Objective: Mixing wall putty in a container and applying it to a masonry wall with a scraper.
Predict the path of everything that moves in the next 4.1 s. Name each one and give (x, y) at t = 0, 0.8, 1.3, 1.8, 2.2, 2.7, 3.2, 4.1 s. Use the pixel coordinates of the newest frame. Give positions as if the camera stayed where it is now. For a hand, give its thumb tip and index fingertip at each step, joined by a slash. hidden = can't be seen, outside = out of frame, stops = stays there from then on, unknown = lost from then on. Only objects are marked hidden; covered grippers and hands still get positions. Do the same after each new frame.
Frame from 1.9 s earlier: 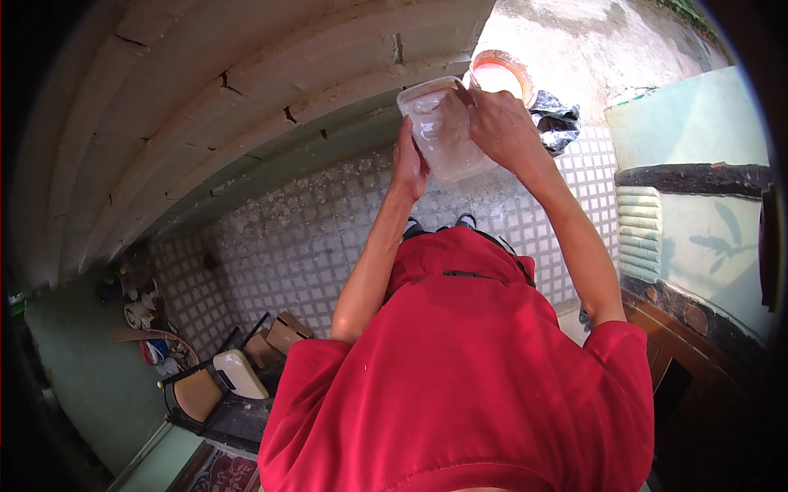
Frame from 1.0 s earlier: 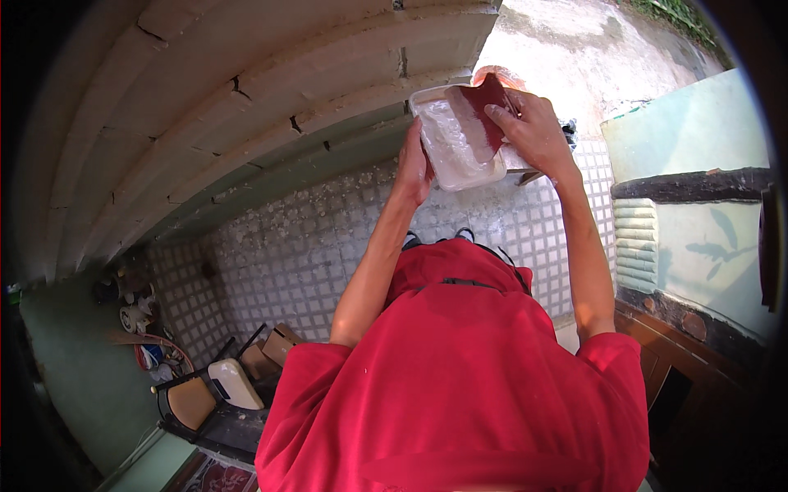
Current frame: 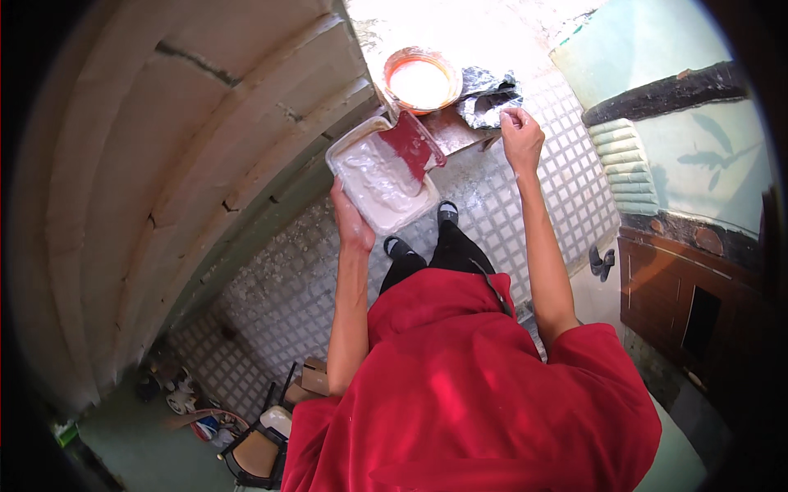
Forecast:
clear plastic putty container: (382, 176) (451, 143) (456, 144) (466, 128) (457, 126) (402, 157) (355, 187) (346, 185)
red plastic scraper: (411, 144) (411, 144) (411, 144) (411, 144) (411, 144) (411, 144) (411, 144) (375, 140)
left hand: (333, 174)/(358, 158) (422, 133)/(436, 132) (430, 133)/(443, 135) (437, 118)/(449, 118) (425, 113)/(442, 108) (359, 150)/(385, 137) (308, 188)/(338, 169) (298, 191)/(325, 172)
right hand: (504, 115)/(504, 112) (477, 121)/(476, 122) (483, 114)/(481, 106) (497, 84)/(497, 79) (473, 114)/(464, 110) (411, 149)/(395, 143) (356, 187)/(346, 186) (354, 139)/(365, 117)

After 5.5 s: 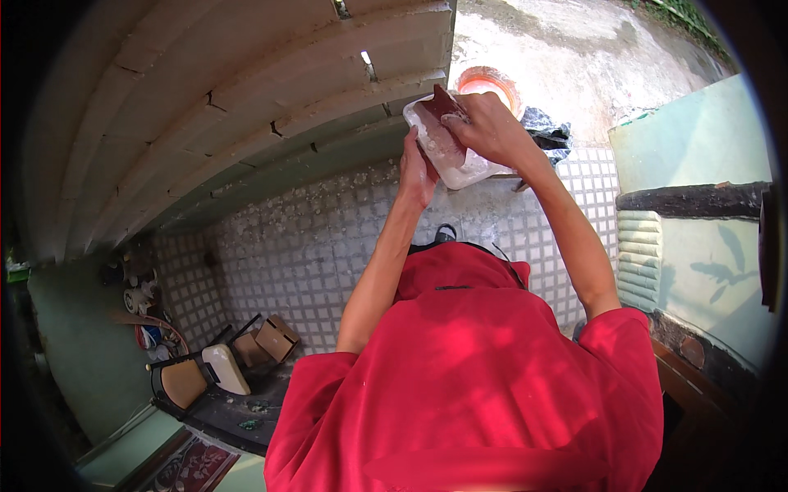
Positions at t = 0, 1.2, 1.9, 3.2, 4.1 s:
clear plastic putty container: (451, 145) (438, 136) (436, 136) (428, 135) (426, 137)
left hand: (411, 127)/(434, 121) (401, 123)/(423, 116) (398, 123)/(422, 118) (390, 123)/(416, 118) (387, 127)/(413, 122)
right hand: (453, 119)/(454, 112) (441, 125)/(436, 114) (448, 115)/(457, 115) (442, 120)/(448, 116) (452, 114)/(456, 108)

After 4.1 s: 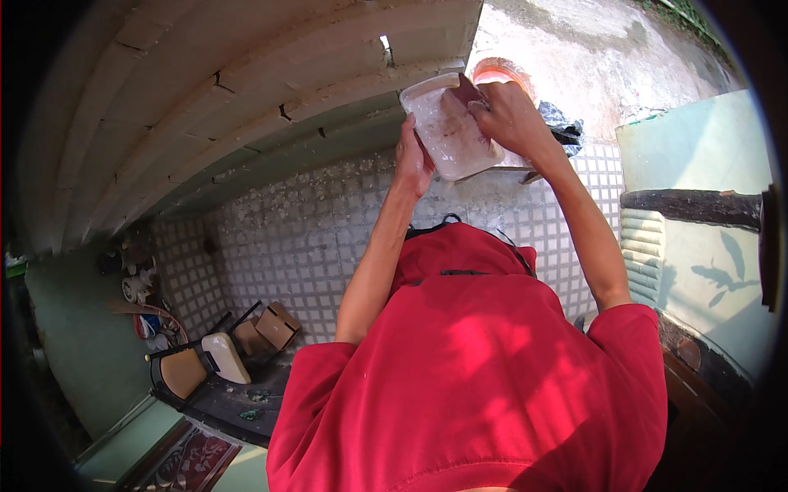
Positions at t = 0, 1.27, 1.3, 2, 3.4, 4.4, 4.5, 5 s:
clear plastic putty container: (448, 127) (443, 129) (443, 129) (442, 131) (418, 123) (406, 124) (406, 125) (403, 131)
red plastic scraper: (463, 106) (435, 129) (434, 130) (430, 126) (422, 114) (419, 107) (428, 99) (418, 139)
left hand: (408, 114)/(434, 110) (405, 117)/(431, 112) (405, 117)/(430, 111) (404, 116)/(428, 111) (377, 110)/(404, 106) (362, 109)/(390, 105) (364, 109)/(392, 107) (358, 106)/(394, 106)
right hand: (478, 106)/(482, 100) (451, 128)/(455, 123) (450, 126)/(454, 121) (443, 120)/(448, 113) (430, 113)/(441, 110) (423, 102)/(435, 101) (433, 94)/(442, 94) (451, 132)/(421, 122)

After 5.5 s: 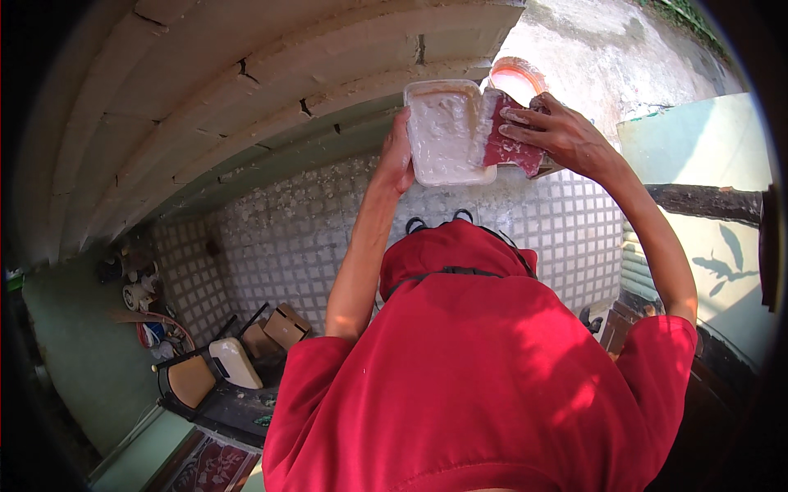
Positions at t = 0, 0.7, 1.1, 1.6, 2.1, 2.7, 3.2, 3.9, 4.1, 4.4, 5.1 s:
clear plastic putty container: (448, 133) (445, 120) (449, 116) (450, 119) (456, 121) (477, 128) (475, 130) (500, 137) (508, 138) (509, 144) (479, 132)
red plastic scraper: (511, 133) (521, 120) (516, 80) (497, 104) (518, 108) (519, 74) (521, 124) (538, 136) (532, 112) (528, 136) (483, 127)
left hand: (404, 107)/(431, 110) (397, 102)/(421, 101) (401, 98)/(424, 99) (403, 100)/(426, 99) (411, 105)/(434, 104) (436, 106)/(455, 106) (433, 111)/(451, 111) (463, 119)/(476, 116) (469, 121)/(485, 119) (472, 124)/(486, 122) (443, 115)/(462, 112)
right hand: (534, 139)/(505, 132) (554, 135)/(528, 112) (552, 98)/(536, 76) (509, 88)/(509, 104) (534, 96)/(540, 109) (514, 55)/(494, 43) (523, 107)/(517, 99) (543, 124)/(524, 112) (541, 106)/(538, 104) (541, 127)/(527, 113) (499, 126)/(486, 104)

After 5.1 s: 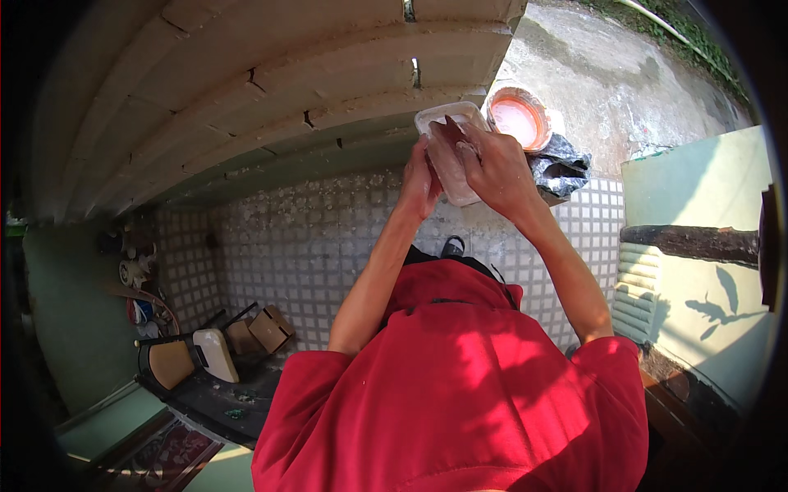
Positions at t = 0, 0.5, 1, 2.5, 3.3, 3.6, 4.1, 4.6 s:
clear plastic putty container: (456, 154) (418, 132) (394, 128) (431, 117) (457, 102) (457, 91) (453, 101) (452, 97)
red plastic scraper: (451, 148) (421, 106) (389, 104) (440, 105) (483, 86) (492, 73) (461, 88) (459, 80)
left hand: (421, 135)/(443, 134) (379, 113)/(405, 115) (356, 107)/(387, 111) (395, 93)/(419, 98) (414, 73)/(440, 80) (410, 63)/(439, 68) (408, 71)/(434, 78) (404, 63)/(431, 72)
right hand: (465, 147)/(456, 125) (429, 108)/(424, 91) (396, 105)/(390, 89) (450, 100)/(453, 94) (499, 79)/(495, 74) (505, 65)/(507, 65) (473, 80)/(468, 75) (479, 68)/(474, 64)

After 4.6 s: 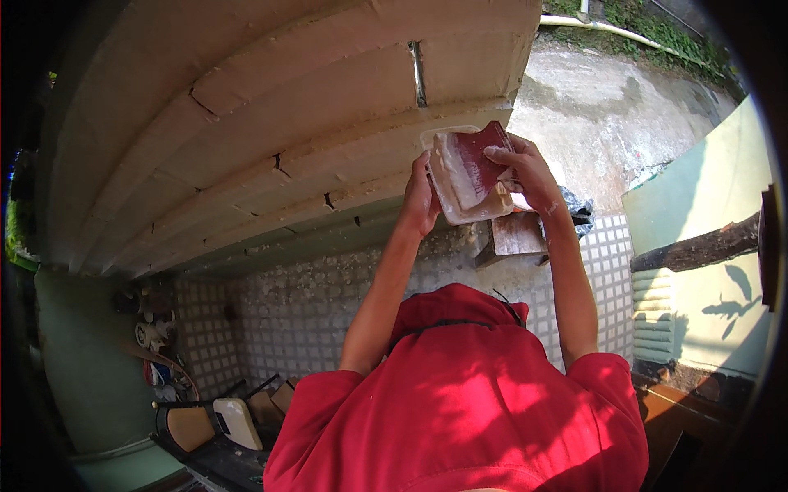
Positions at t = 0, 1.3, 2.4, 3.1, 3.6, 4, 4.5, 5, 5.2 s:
clear plastic putty container: (467, 178) (468, 142) (477, 150) (484, 126) (482, 118) (453, 158) (422, 190) (424, 204) (430, 205)
red plastic scraper: (473, 164) (467, 126) (499, 128) (525, 89) outside outside outside outside outside
left hand: (422, 151)/(445, 155) (421, 111)/(452, 117) (431, 118)/(461, 121) (431, 90)/(468, 97) (422, 90)/(458, 93) (402, 139)/(433, 136) (374, 176)/(401, 167) (380, 190)/(407, 182) (385, 192)/(411, 185)
right hand: (489, 151)/(484, 146) (481, 114)/(471, 99) (512, 122)/(506, 109) (541, 94)/(535, 88) outside outside outside outside outside

